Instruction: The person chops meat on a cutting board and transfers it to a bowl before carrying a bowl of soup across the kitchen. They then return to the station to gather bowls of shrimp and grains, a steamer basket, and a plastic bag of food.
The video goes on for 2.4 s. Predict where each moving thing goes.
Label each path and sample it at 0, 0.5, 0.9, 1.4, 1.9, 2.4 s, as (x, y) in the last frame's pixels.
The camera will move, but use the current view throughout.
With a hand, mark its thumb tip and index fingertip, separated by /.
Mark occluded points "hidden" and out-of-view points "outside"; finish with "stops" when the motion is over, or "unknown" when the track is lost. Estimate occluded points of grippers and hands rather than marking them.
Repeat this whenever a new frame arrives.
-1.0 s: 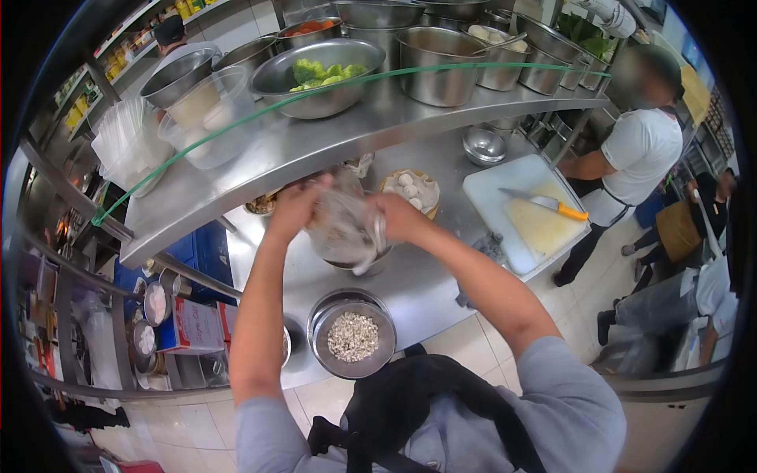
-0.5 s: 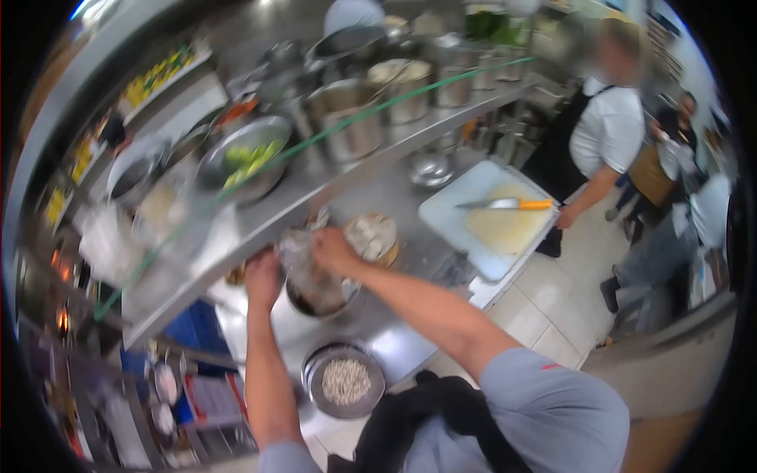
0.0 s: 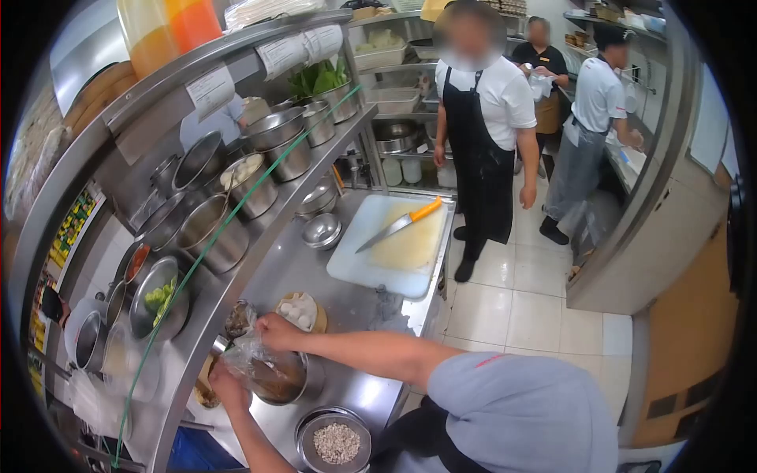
clear plastic bag: (258, 364) (247, 371) (237, 366) (243, 369) (246, 357) (232, 353)
left hand: (227, 364)/(223, 359) (206, 363)/(211, 356) (215, 374)/(216, 369) (225, 362)/(227, 355) (233, 356)/(235, 343) (241, 363)/(232, 357)
right hand: (262, 334)/(261, 337) (257, 352)/(255, 347) (253, 351)/(253, 351) (238, 337)/(236, 325) (256, 375)/(267, 375) (250, 350)/(250, 350)

